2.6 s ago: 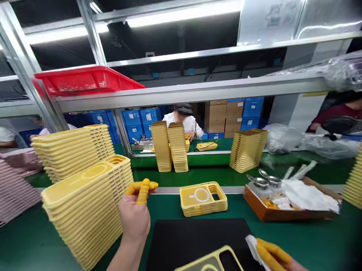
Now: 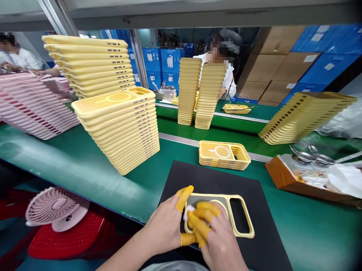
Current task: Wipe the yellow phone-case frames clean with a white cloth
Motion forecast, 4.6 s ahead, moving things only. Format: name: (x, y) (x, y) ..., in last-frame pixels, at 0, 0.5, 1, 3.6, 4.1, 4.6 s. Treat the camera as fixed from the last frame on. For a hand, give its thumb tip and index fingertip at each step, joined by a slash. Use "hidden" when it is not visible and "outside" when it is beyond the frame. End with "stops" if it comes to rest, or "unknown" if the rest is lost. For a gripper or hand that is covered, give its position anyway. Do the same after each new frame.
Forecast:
white cloth: (189, 213) (218, 197) (229, 229) hidden (249, 204) (248, 204)
yellow phone case with yellow ring: (218, 215) (215, 215) (215, 215) (111, 93) stops
yellow phone case with white ring: (224, 152) (224, 152) (224, 152) (224, 152) (227, 176) (226, 217)
left hand: (195, 235)/(194, 190) (194, 235)/(194, 190) (191, 229)/(194, 191) (208, 161)/(203, 159) (214, 193)/(219, 192) (207, 227)/(217, 211)
right hand: (210, 227)/(196, 221) (224, 212)/(216, 205) (242, 238)/(233, 230) unknown

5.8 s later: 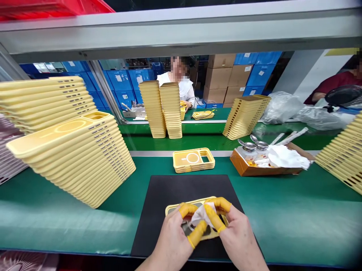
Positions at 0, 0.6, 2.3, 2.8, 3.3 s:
white cloth: (203, 215) (187, 223) (228, 201) stops
left hand: (210, 229)/(207, 217) (190, 211)/(190, 217) unknown
right hand: (206, 211)/(203, 209) (215, 225)/(212, 209) (203, 128)/(209, 120) unknown

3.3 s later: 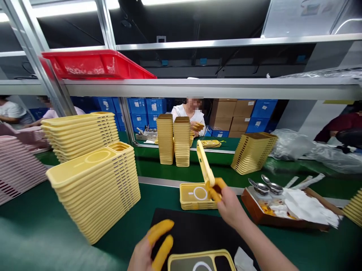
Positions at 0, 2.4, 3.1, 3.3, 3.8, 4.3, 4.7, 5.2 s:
yellow phone case with ring: (205, 166) (196, 205) (204, 195) (230, 206) outside outside outside outside
left hand: (171, 240)/(174, 225) (199, 223)/(195, 220) (216, 211)/(212, 212) (262, 236)/(252, 237) outside outside outside outside
right hand: (213, 189)/(209, 187) (199, 239)/(192, 237) (219, 235)/(206, 227) (246, 261)/(234, 241) outside outside outside outside

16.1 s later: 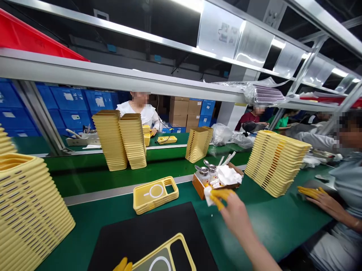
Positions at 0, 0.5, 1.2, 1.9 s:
white cloth: (209, 196) (202, 171) outside outside
yellow phone case with white ring: (160, 260) (160, 260) outside outside
right hand: (215, 200)/(210, 195) (207, 174)/(206, 173) outside outside

